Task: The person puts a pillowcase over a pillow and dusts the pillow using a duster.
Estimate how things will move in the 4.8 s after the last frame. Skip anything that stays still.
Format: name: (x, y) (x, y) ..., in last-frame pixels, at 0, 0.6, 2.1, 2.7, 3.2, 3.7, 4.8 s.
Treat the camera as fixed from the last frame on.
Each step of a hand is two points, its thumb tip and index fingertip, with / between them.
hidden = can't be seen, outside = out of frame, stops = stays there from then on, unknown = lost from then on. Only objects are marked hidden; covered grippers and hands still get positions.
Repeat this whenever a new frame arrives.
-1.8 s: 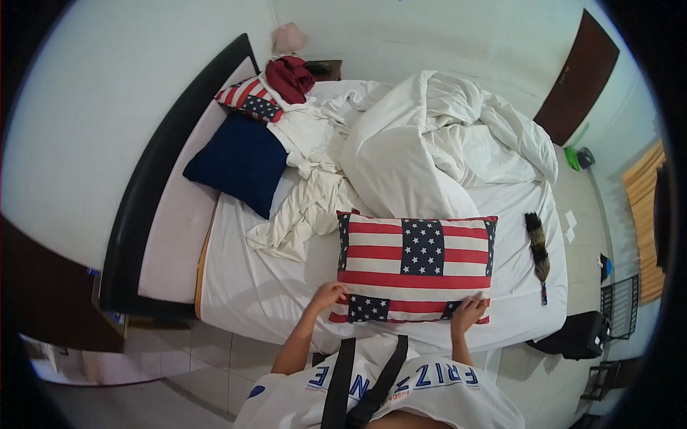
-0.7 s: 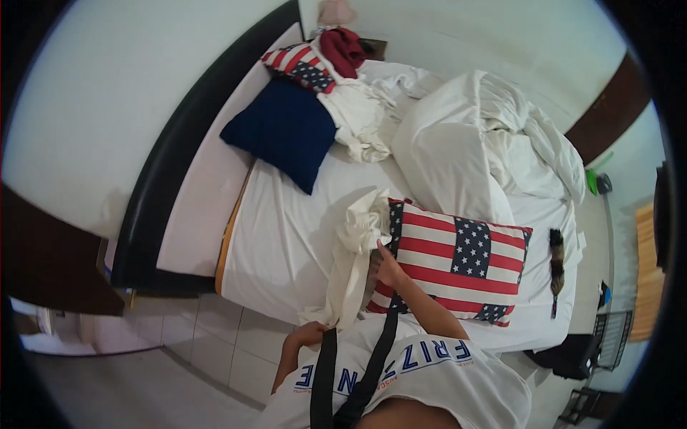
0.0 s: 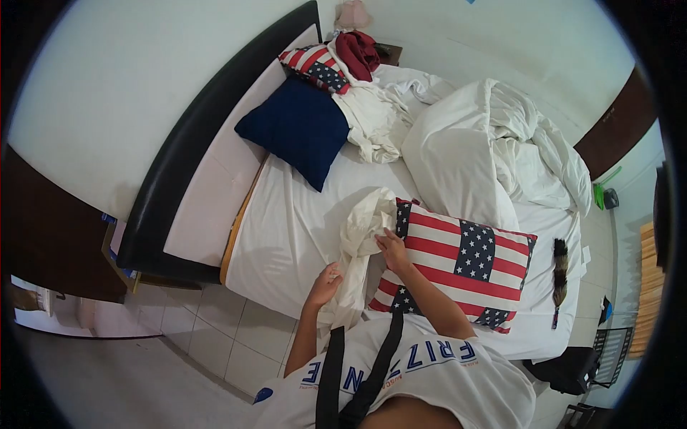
cream pillowcase: (362, 241) (366, 260) (524, 417) outside outside hidden hidden
left hand: (343, 277)/(337, 264) (335, 248)/(335, 245) (468, 325)/(495, 314) (570, 380)/(574, 384) (453, 371)/(450, 365) unknown
right hand: (381, 235)/(380, 229) (386, 295)/(385, 302) outside/(542, 426) unknown

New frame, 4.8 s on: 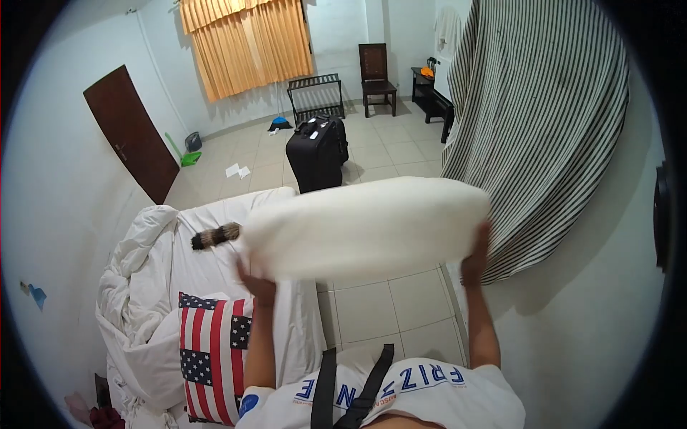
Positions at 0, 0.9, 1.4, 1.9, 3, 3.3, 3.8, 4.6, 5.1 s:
cream pillowcase: (367, 227) (366, 257) (369, 294) (369, 260) (172, 259) (186, 270) (157, 209) (220, 262) (220, 265)
left hand: (270, 261)/(253, 248) (301, 281)/(296, 269) (290, 261)/(290, 249) (300, 307)/(304, 296) (90, 257)/(88, 244) (123, 282)/(122, 271) (101, 218)/(99, 210) (178, 293)/(179, 294) (181, 299)/(182, 303)
right hand: (461, 245)/(464, 229) (437, 297)/(440, 296) (454, 254)/(450, 245) (440, 307)/(440, 302) (295, 229)/(269, 218) (260, 231)/(246, 223) (228, 194)/(212, 182) (273, 292)/(272, 289) (274, 300)/(275, 299)

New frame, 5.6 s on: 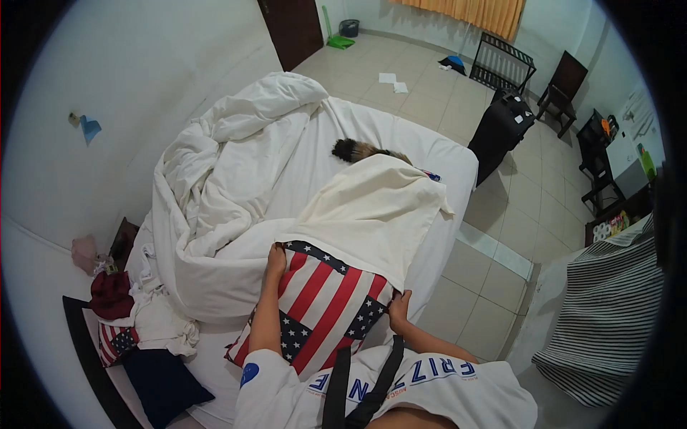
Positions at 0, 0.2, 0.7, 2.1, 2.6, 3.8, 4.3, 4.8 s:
large American flag pillow: (322, 302) (320, 310) (324, 350) (307, 379) (315, 344) (316, 381) (319, 382) (325, 362)
cream pillowcase: (370, 217) (364, 223) (291, 316) (249, 366) (294, 306) (303, 348) (305, 342) (313, 326)
left hand: (278, 239)/(281, 241) (260, 244)/(266, 241) (220, 362)/(211, 352) (209, 384)/(204, 382) (241, 348)/(235, 341) (226, 379)/(218, 359) (224, 362)/(224, 348) (257, 359)/(255, 352)
right hand: (398, 292)/(400, 290) (406, 278)/(405, 278) (439, 296)/(431, 300) (414, 355)/(413, 342) (386, 315)/(385, 311) (399, 321)/(403, 300) (390, 307)/(391, 283) (389, 319)/(381, 308)

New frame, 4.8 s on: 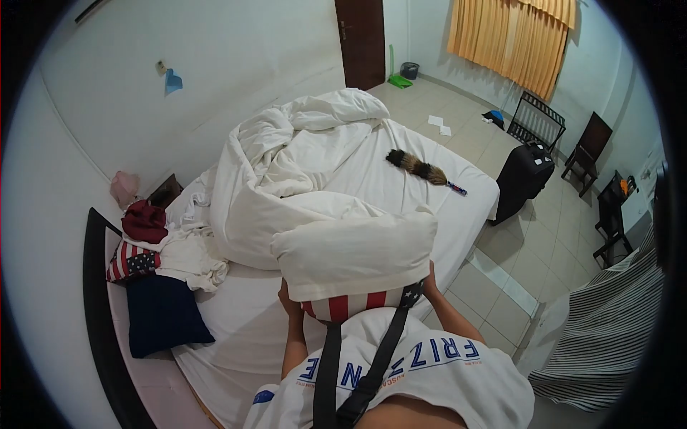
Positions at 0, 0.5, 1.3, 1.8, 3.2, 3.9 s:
large American flag pillow: (352, 304) (349, 305) (351, 291) (352, 298) (402, 290) (406, 294)
cream pillowcase: (356, 255) (356, 255) (354, 230) (350, 238) (337, 262) (341, 260)
left hand: (294, 282)/(293, 277) (292, 280)/(284, 274) (292, 268)/(289, 261) (290, 279)/(286, 268) (301, 298)/(284, 288) (304, 279)/(286, 269)
right hand: (419, 259)/(413, 253) (431, 265)/(435, 257) (413, 267)/(414, 261) (414, 270)/(412, 262) (404, 233)/(399, 229) (409, 236)/(398, 233)

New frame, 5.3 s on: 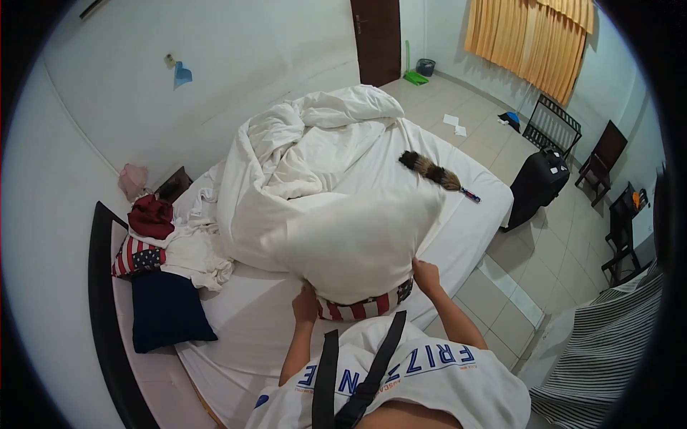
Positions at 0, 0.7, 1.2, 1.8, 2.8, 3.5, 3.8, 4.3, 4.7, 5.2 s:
large American flag pillow: (362, 307) (373, 312) hidden hidden (367, 217) (378, 227) (387, 221) (392, 233) (387, 228) (387, 242)
cream pillowcase: (360, 245) (360, 246) (372, 255) (355, 245) hidden (378, 298) (385, 292) (389, 297) (388, 294) (386, 305)
left hand: (310, 295)/(305, 283) (317, 313)/(313, 303) (325, 318)/(318, 314) (319, 295)/(316, 290) (290, 221)/(291, 213) (317, 266)/(315, 268) (329, 270)/(329, 266) (325, 267)/(317, 275) (323, 259)/(316, 265) (312, 265)/(310, 269)
right hand: (418, 269)/(416, 261) (431, 281)/(430, 274) (436, 275)/(439, 264) (414, 259)/(413, 252) (439, 209)/(426, 207) (444, 253)/(450, 258) (453, 258)/(448, 255) (459, 252)/(464, 246) (456, 249)/(456, 249) (461, 247)/(461, 252)

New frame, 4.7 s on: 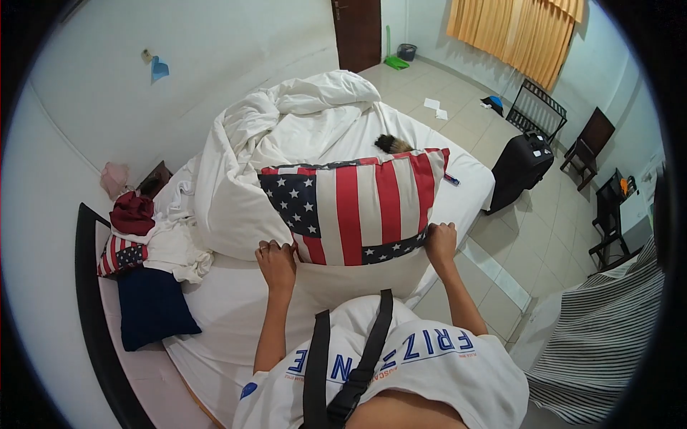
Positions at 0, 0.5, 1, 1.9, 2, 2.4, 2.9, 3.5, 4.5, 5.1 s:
large American flag pillow: (356, 212) (357, 227) (360, 218) (357, 236) (357, 235) (350, 250) (298, 262) (349, 325) hidden hidden
cream pillowcase: (360, 280) (359, 291) (357, 301) (357, 315) (357, 312) (353, 301) (349, 299) (348, 296) (365, 312) (389, 290)
left hand: (292, 246)/(285, 253) (282, 253)/(281, 257) (257, 231)/(254, 221) (193, 228)/(199, 228) (184, 228)/(192, 232) (163, 247)/(170, 251) (160, 250)/(165, 253) (170, 313)/(169, 300) (259, 287)/(248, 265) (390, 260)/(378, 254)
right hand: (430, 233)/(431, 233) (435, 230)/(436, 235) (465, 204)/(460, 200) (516, 181)/(504, 193) (522, 183)/(513, 201) (548, 196)/(536, 218) (546, 197)/(534, 215) (545, 252)/(537, 252) (492, 243)/(495, 226) (418, 255)/(427, 246)

